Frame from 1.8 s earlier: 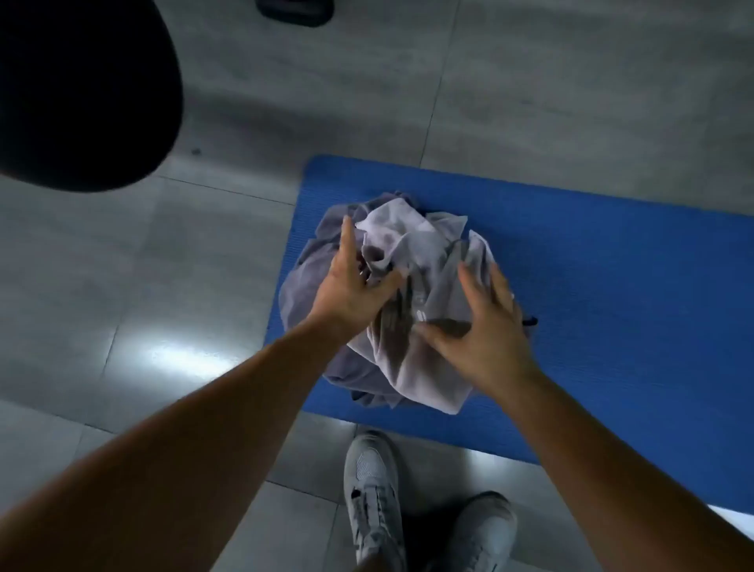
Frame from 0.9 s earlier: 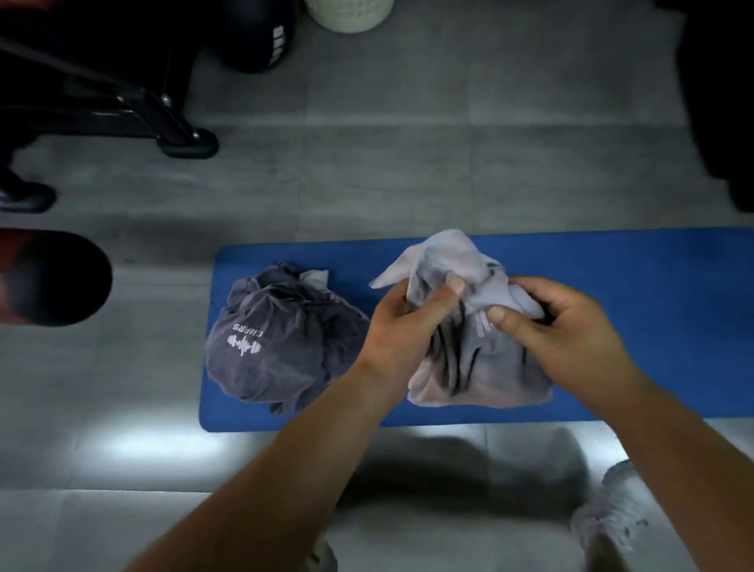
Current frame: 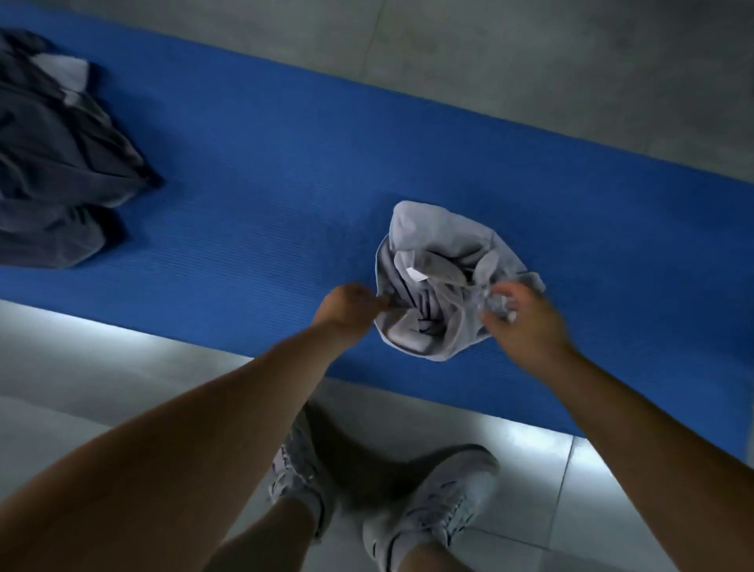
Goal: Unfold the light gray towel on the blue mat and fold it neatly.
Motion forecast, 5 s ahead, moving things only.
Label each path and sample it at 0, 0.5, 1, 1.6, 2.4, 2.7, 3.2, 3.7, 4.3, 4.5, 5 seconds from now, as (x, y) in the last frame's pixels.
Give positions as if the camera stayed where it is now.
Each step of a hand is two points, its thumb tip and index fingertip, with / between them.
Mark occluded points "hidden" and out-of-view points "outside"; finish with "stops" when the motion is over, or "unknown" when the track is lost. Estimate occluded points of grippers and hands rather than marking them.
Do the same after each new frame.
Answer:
light gray towel: (445, 281) (439, 290) (416, 268) (345, 252) (408, 261) (391, 261) (423, 247) (381, 258) (356, 245) (344, 251) (301, 243)
left hand: (391, 296)/(377, 310) (400, 213)/(401, 238) (374, 159)/(362, 186) (329, 153)/(339, 157) (384, 190)/(385, 188) (345, 170)/(338, 160) (321, 265)/(325, 257) (237, 262)/(238, 261) (268, 279)/(264, 284) (211, 262)/(227, 253) (152, 273)/(147, 275)
right hand: (479, 313)/(488, 291) (401, 234)/(418, 204) (395, 221)/(407, 216) (384, 133)/(371, 132) (446, 187)/(431, 153) (479, 198)/(474, 197) (566, 53)/(543, 62) (432, 142)/(431, 150) (343, 104)/(350, 118) (342, 133)/(342, 133) (216, 88)/(221, 91)

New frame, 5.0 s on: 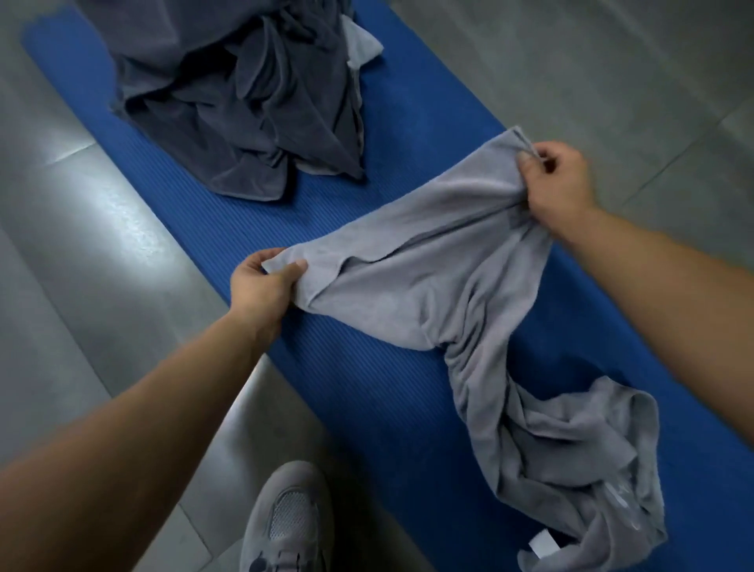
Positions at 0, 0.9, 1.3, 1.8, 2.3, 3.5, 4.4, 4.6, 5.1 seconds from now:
light gray towel: (483, 348) (486, 359) (510, 347) (539, 352) (661, 438) (733, 561) (679, 484) (674, 484) (692, 521)
left hand: (302, 262)/(290, 258) (531, 329)/(549, 313) (560, 308)/(562, 305) (664, 374)/(672, 361) (709, 373)/(704, 375) outside outside outside outside
right hand: (521, 152)/(515, 156) (526, 334)/(527, 353) (569, 344)/(568, 348) (686, 438)/(667, 434) outside outside outside outside outside

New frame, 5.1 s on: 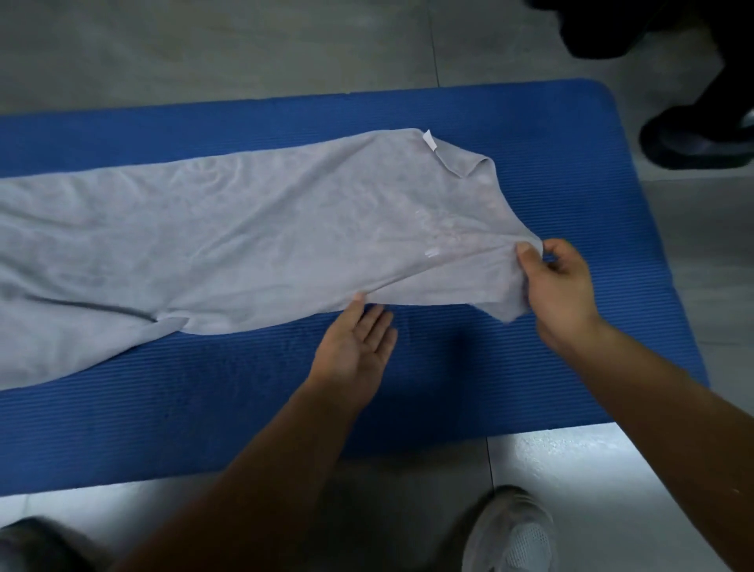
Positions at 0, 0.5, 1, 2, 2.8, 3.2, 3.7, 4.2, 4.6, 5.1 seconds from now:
light gray towel: (236, 242) (234, 258) (228, 266) (85, 314) outside outside (107, 302) (285, 273) (295, 277) (289, 279)
left hand: (364, 300)/(373, 302) (309, 318)/(316, 317) (186, 353)/(194, 351) outside outside outside (7, 398)/(12, 392) (412, 376)/(412, 374) (423, 374)/(416, 380) (408, 230)/(380, 191)
right hand: (522, 241)/(526, 255) (536, 277)/(548, 292) (398, 345)/(397, 319) outside outside outside (54, 93)/(24, 88) (395, 121)/(374, 118) (393, 168)/(392, 179) (402, 217)/(401, 227)

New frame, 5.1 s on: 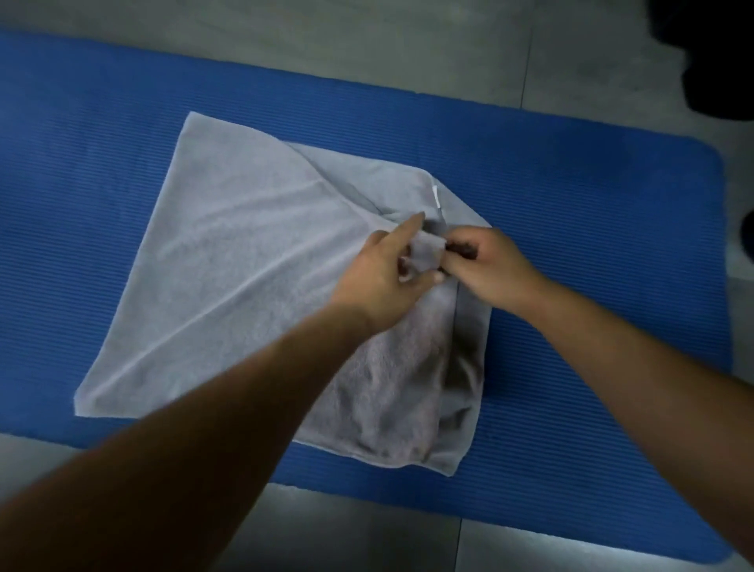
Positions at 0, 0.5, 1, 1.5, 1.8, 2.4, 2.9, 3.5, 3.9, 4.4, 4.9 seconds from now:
light gray towel: (295, 289) (298, 289) (300, 289) (304, 291) (313, 292) (316, 296) (304, 323) (274, 299) (221, 297) (121, 271) (229, 277)
left hand: (439, 271)/(419, 217) (419, 239)/(414, 242) (428, 226)/(431, 246) (444, 238)/(421, 214) (466, 425)/(443, 395) (469, 442)/(457, 445) (119, 390)/(96, 389) (89, 387)/(88, 397) (34, 384)/(37, 390) outside (256, 444)/(250, 442)
right hand: (436, 252)/(432, 263) (458, 226)/(463, 223) (474, 195)/(470, 195) (458, 199)/(460, 212) (501, 185)/(497, 198) (505, 190)/(518, 181) (206, 161)/(211, 143) (211, 149)/(205, 140) (142, 109)/(147, 106) (20, 35)/(42, 44) (336, 146)/(314, 142)

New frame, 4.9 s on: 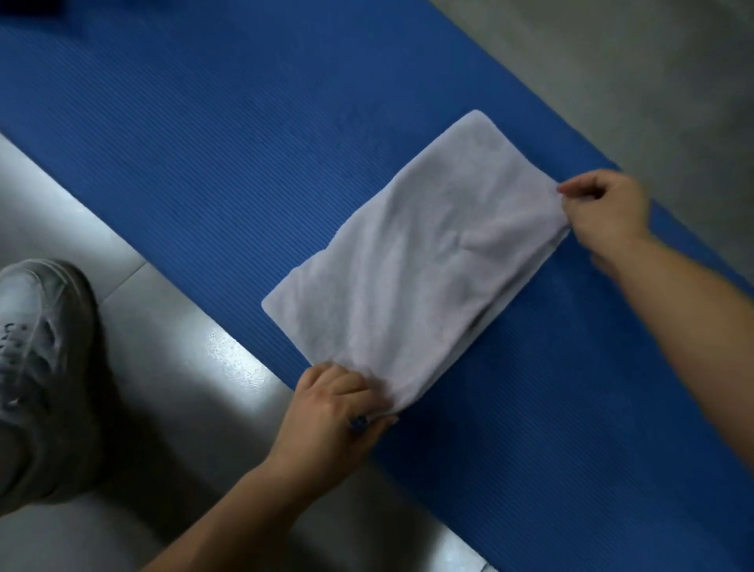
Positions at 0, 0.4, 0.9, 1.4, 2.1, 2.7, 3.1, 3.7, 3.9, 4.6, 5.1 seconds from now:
light gray towel: (424, 259) (425, 268) (425, 276) (403, 255) (397, 222) (399, 224) (392, 240) (399, 225) (397, 228) (404, 234) (484, 89)
left hand: (392, 418)/(385, 412) (398, 428)/(397, 412) (312, 294)/(306, 280) (282, 271)/(271, 287) (310, 313)/(313, 303) (333, 284)/(326, 268) (311, 290)/(288, 307) (390, 320)/(374, 263) (390, 312)/(374, 263) (401, 204)/(382, 203) outside
right hand: (569, 201)/(556, 188) (571, 222)/(557, 200) (446, 165)/(432, 136) (431, 137)/(444, 129) (514, 144)/(502, 134) (474, 161)/(471, 150) (435, 158)/(440, 147) (424, 185)/(433, 144) (456, 149)/(469, 113) (443, 235)/(453, 236) (593, 64)/(534, 96)

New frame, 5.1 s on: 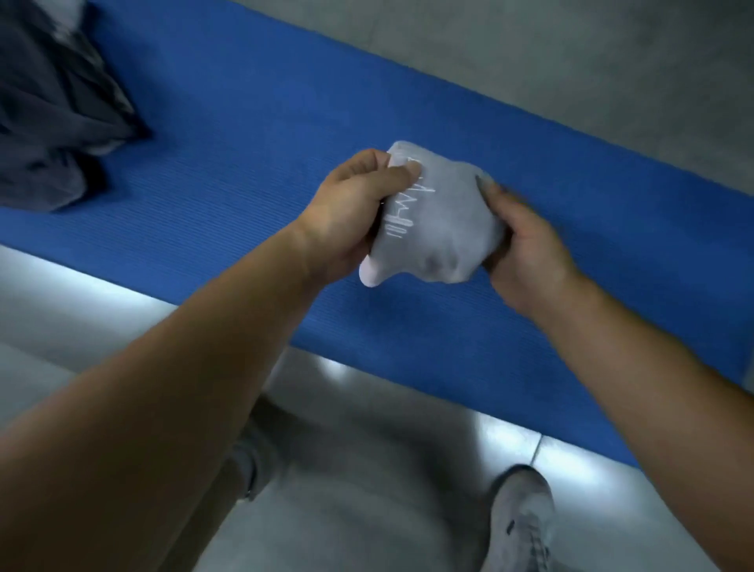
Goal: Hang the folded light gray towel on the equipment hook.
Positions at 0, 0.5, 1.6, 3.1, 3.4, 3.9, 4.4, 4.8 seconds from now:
light gray towel: (434, 215) hidden hidden hidden outside outside outside outside

